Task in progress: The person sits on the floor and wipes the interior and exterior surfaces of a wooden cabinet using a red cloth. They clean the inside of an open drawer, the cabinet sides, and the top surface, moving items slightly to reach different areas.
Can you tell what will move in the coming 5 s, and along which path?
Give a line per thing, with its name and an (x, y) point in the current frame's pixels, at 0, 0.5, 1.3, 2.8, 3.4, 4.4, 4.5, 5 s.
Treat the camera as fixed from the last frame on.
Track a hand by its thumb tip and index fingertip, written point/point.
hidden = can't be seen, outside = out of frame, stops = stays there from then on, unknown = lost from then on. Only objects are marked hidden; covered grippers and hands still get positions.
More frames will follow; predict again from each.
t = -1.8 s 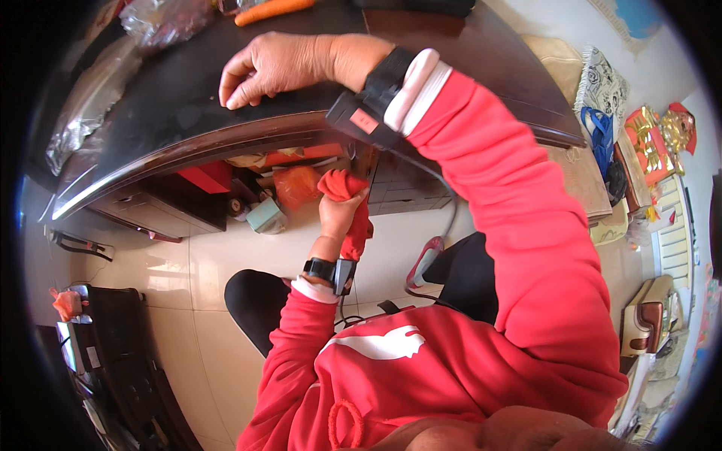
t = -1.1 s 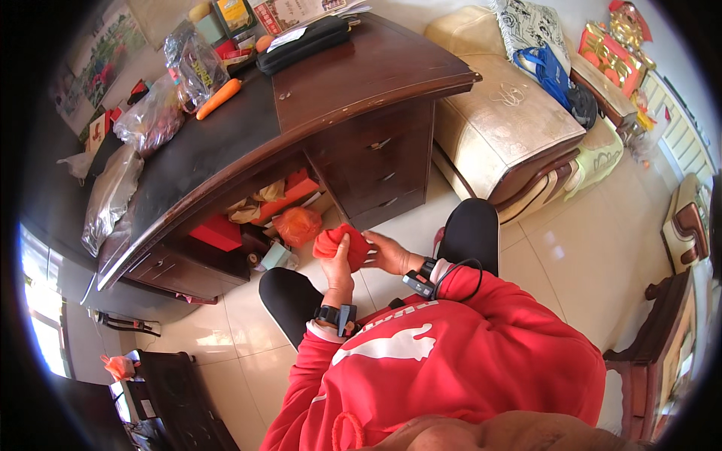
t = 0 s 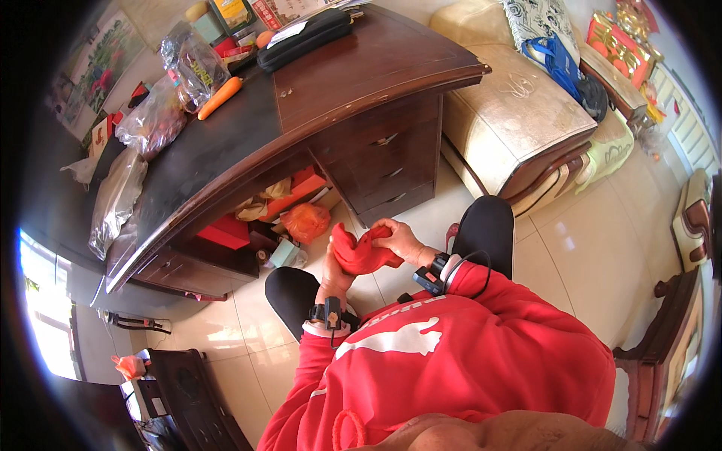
red cloth: (362, 251) (376, 275) (370, 162) (405, 164) (393, 181) (411, 171) (398, 181) (394, 174)
left hand: (328, 235)/(349, 228) (365, 260)/(377, 249) (319, 178)/(324, 170) (331, 186)/(335, 188) (349, 194)/(348, 199) (361, 214)/(354, 212) (359, 216)/(353, 214) (359, 221)/(352, 218)
right hand: (372, 244)/(370, 231) (370, 267)/(360, 256) (363, 171)/(381, 146) (406, 166)/(405, 142) (387, 171)/(394, 145) (411, 167)/(404, 142) (393, 169)/(396, 146) (395, 179)/(390, 148)

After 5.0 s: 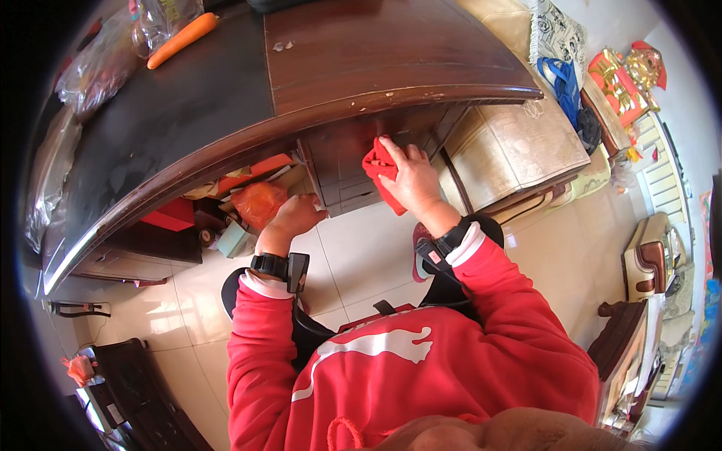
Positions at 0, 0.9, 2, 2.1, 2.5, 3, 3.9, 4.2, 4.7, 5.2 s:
red cloth: (381, 169) (362, 228) (377, 192) (385, 188) (381, 197) (381, 189) (385, 209) (382, 210) (366, 222) (384, 208)
left hand: (326, 214)/(317, 207) (320, 219)/(312, 209) (319, 225)/(310, 214) (323, 222)/(314, 211) (319, 224)/(310, 212) (322, 223)/(313, 213) (312, 227)/(305, 216) (314, 231)/(307, 218) stops
right hand: (381, 176)/(383, 139) (358, 223)/(364, 195) (380, 198)/(380, 170) (390, 195)/(386, 168) (381, 196)/(383, 168) (385, 196)/(381, 168) (384, 209)/(387, 188) (382, 211)/(386, 190) (364, 210)/(368, 196) (384, 207)/(387, 190)

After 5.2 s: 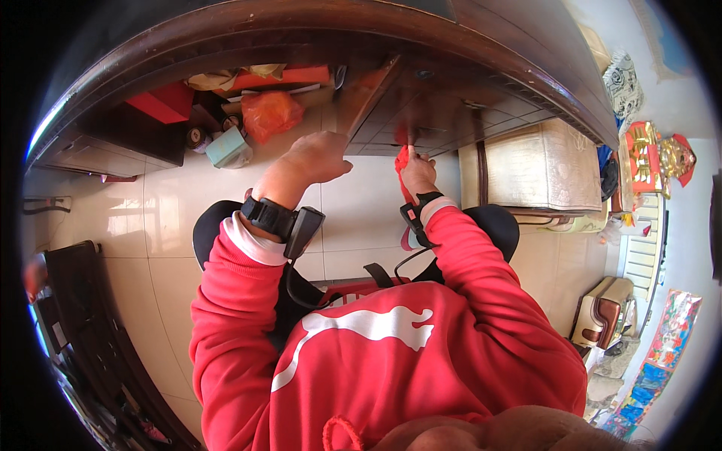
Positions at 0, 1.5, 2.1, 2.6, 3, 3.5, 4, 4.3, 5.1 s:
red cloth: (402, 165) (356, 170) (335, 183) (432, 154) (358, 154) (423, 148) (425, 141) (511, 128) (469, 132)
left hand: (345, 165)/(338, 151) (342, 163)/(335, 149) (332, 158)/(323, 145) (334, 160)/(326, 145) (344, 155)/(335, 139) (342, 161)/(334, 144) (338, 157)/(330, 141) (332, 158)/(326, 139) (341, 160)/(333, 142)
right hand: (402, 164)/(411, 148) (358, 156)/(370, 145) (336, 164)/(341, 149) (448, 155)/(441, 151) (375, 144)/(372, 138) (443, 139)/(446, 137) (449, 134)/(440, 125) (524, 123)/(539, 120) (473, 126)/(497, 124)

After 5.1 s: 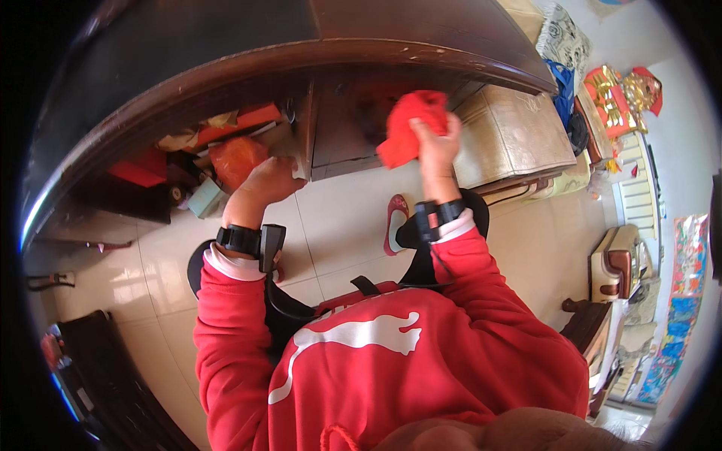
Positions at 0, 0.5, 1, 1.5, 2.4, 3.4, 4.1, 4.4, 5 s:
red cloth: (412, 126) (375, 133) (332, 135) (347, 108) (320, 159) (341, 176) (380, 132) (352, 170) (415, 125)
left hand: (303, 184)/(293, 170) (299, 187)/(290, 175) (289, 181)/(281, 169) (285, 188)/(273, 182) (292, 178)/(285, 170) (287, 179)/(279, 172) (291, 185)/(282, 172) (293, 184)/(283, 173) (309, 174)/(299, 167)
right hand: (413, 120)/(437, 111) (376, 125)/(408, 115) (345, 119)/(342, 111) (344, 104)/(380, 84) (337, 145)/(324, 143) (347, 164)/(341, 164) (390, 122)/(399, 113) (359, 158)/(360, 155) (442, 119)/(429, 112)

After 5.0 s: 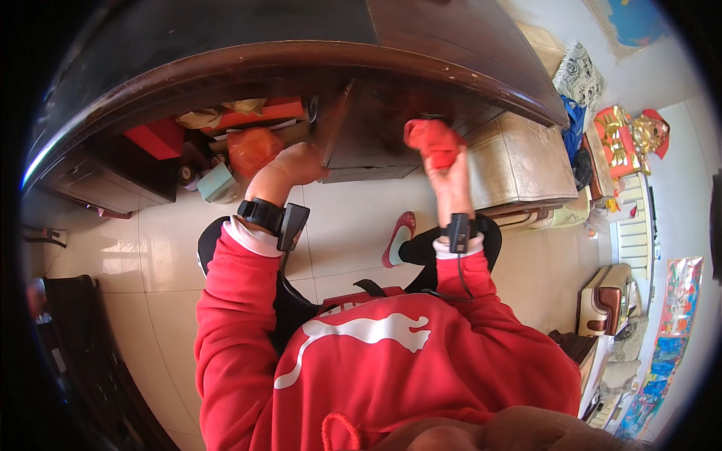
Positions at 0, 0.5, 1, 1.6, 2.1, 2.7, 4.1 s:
red cloth: (432, 142) (436, 139) (383, 182) (483, 125) (414, 146) (466, 121) (472, 122)
left hand: (325, 173)/(316, 165) (325, 178)/(316, 166) (328, 174)/(319, 164) (328, 174)/(322, 162) (345, 171)/(344, 167) outside/(209, 10) outside/(220, 10)
right hand: (458, 139)/(447, 132) (439, 138)/(452, 129) (388, 176)/(383, 179) (498, 118)/(504, 113) (422, 143)/(438, 136) (480, 118)/(489, 116) (489, 119)/(496, 116)

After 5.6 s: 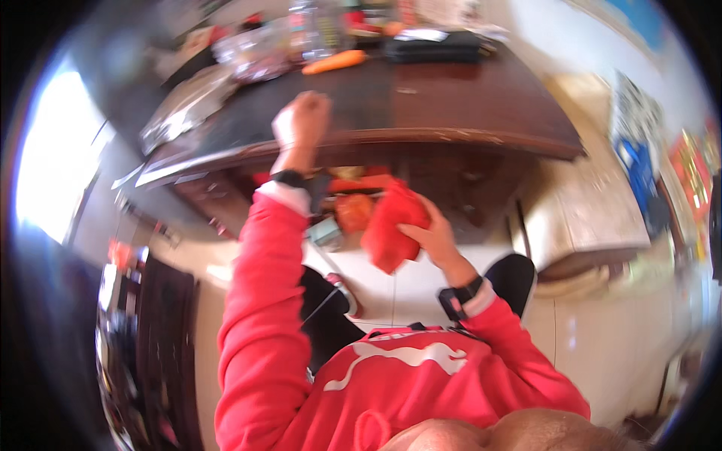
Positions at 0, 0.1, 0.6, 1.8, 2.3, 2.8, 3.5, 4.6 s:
red cloth: (394, 227) (417, 228) (406, 239) (342, 238) (215, 178) (229, 149) (151, 159) (202, 129)
left hand: (325, 96)/(320, 106) (329, 98)/(322, 107) (382, 225)/(384, 233) (320, 230)/(338, 224) (230, 173)/(201, 175) (237, 157)/(219, 138) (154, 162)/(145, 163) (212, 128)/(201, 122)
right hand: (405, 221)/(414, 193) (425, 223)/(432, 201) (418, 227)/(413, 219) (359, 224)/(356, 207) (262, 111)/(265, 104) (279, 120)/(282, 117) (278, 128)/(278, 120) (272, 134)/(275, 127)

